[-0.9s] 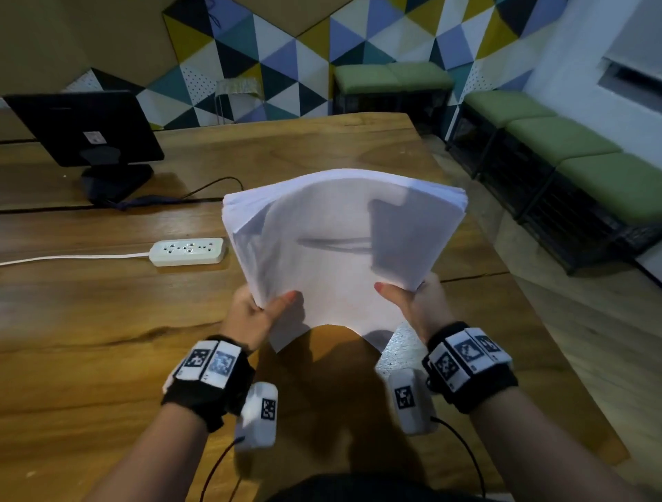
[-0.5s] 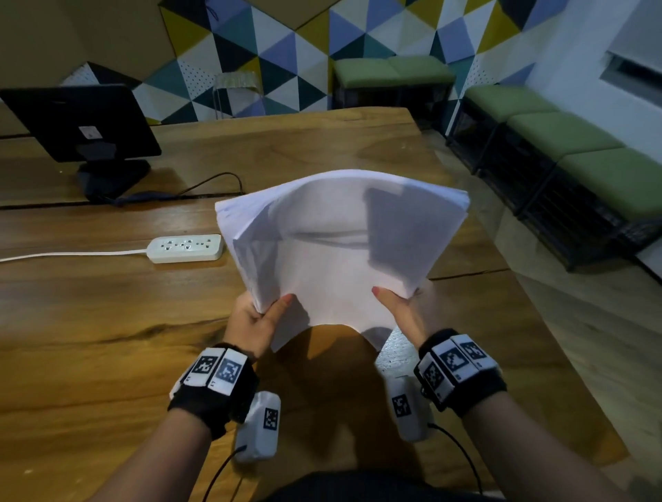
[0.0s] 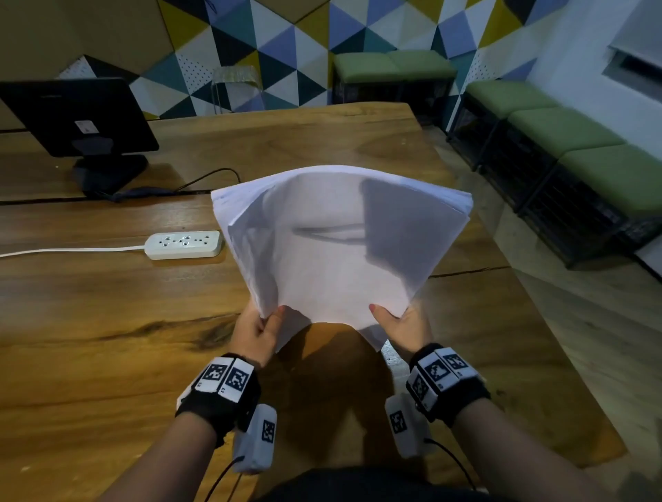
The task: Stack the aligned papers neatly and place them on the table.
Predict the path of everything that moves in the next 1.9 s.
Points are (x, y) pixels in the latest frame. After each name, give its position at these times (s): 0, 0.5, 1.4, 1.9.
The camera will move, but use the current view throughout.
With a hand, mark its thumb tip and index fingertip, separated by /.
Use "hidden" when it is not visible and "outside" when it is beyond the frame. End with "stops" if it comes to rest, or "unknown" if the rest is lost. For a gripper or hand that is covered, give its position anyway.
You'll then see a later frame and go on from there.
stack of white papers: (336, 252) (335, 289) (328, 317) (328, 316)
left hand: (285, 302)/(279, 318) (287, 311)/(279, 303) (282, 329)/(272, 325) (282, 331)/(273, 322)
right hand: (372, 303)/(384, 302) (373, 320)/(377, 297) (377, 326)/(384, 327) (376, 327)/(383, 325)

